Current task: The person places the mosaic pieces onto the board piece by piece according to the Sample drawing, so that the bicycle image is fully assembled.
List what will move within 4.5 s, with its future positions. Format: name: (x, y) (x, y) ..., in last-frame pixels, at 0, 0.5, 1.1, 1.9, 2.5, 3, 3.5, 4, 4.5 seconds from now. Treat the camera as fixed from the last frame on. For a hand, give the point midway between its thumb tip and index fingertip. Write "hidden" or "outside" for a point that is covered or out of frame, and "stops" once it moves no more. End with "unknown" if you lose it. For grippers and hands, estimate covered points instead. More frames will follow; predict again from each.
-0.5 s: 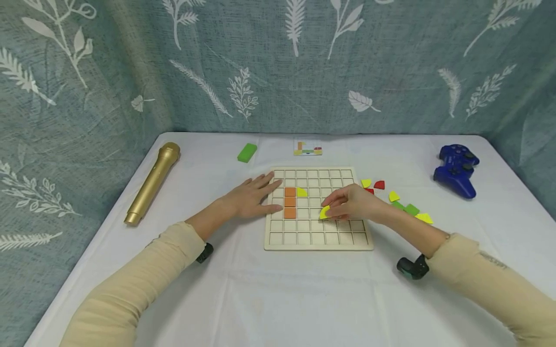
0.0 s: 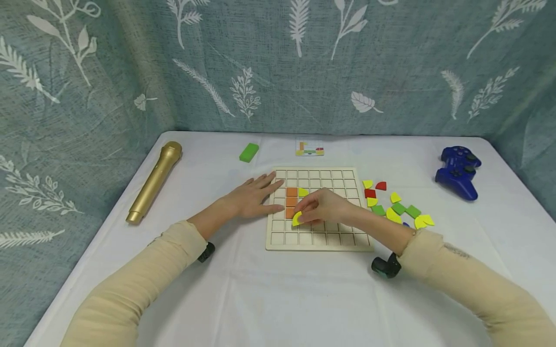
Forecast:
yellow quarter-circle tile: (296, 219) (283, 222) (278, 225) stops
right hand: (285, 216) (272, 220) (269, 221) (264, 211) (271, 206) (309, 189) (351, 182) (385, 185) (407, 196)

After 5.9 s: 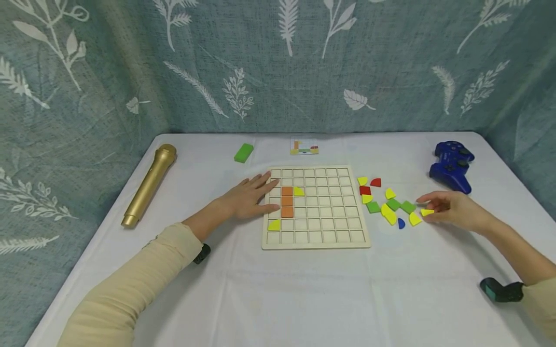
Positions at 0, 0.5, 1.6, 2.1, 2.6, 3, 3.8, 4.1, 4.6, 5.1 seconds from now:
yellow quarter-circle tile: (427, 212) (424, 198) (339, 214) (307, 225) (284, 236) (277, 237) stops
right hand: (405, 210) (404, 197) (328, 212) (296, 223) (274, 233) (267, 235) (267, 228) (264, 232) (264, 230) (282, 220)

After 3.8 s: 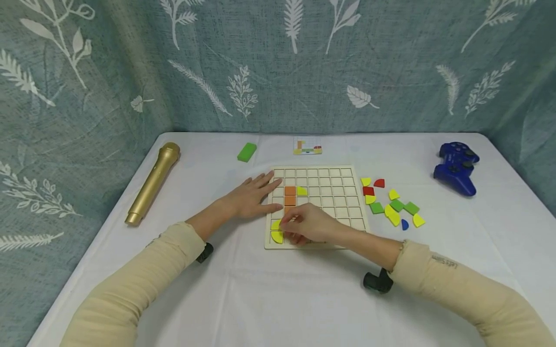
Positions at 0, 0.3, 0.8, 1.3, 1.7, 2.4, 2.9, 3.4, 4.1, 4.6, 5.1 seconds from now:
right hand: (270, 227) (267, 231) (267, 229) (285, 220) (317, 203) (367, 183) (390, 191) (398, 198) (395, 203) (401, 219) (404, 218)

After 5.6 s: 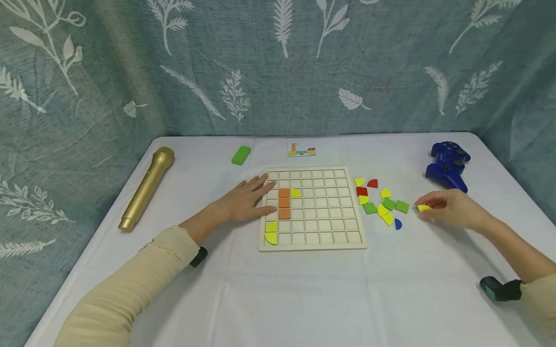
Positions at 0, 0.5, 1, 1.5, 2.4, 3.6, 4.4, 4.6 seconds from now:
yellow quarter-circle tile: (424, 208) (398, 200) (358, 201) (322, 211) (287, 224) stops
right hand: (401, 209) (379, 196) (344, 199) (309, 209) (274, 222) (276, 215) (335, 191) (349, 188)

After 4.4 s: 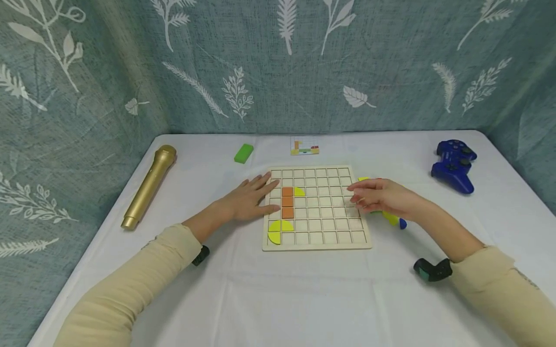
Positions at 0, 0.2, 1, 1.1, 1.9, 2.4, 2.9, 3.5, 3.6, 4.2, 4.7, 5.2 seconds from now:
yellow quarter-circle tile: (394, 220) (394, 220) (394, 220) (394, 220) (393, 217) (395, 218) (395, 210) (373, 209) (369, 210) (339, 219) (314, 227) (299, 234)
right hand: (339, 191) (353, 187) (378, 200) (377, 204) (375, 212) (375, 213) (378, 210) (360, 206) (355, 206) (327, 214) (305, 222) (289, 229)

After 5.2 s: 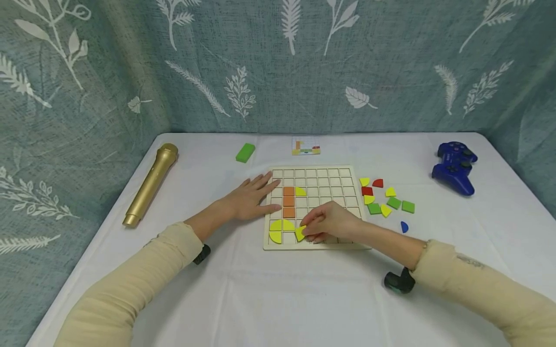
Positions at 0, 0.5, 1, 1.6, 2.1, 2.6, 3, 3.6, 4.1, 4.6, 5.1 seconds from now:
yellow quarter-circle tile: (300, 233) (292, 237) stops
green square tile: (408, 206) (408, 206) (408, 206) (408, 206) (408, 206) (408, 206) (408, 206) (407, 207) (411, 202) (395, 194) (356, 190)
right hand: (290, 228) (281, 232) (279, 231) (280, 223) (306, 207) (363, 183) (390, 180) (389, 200) (391, 201) (379, 190) (342, 187)

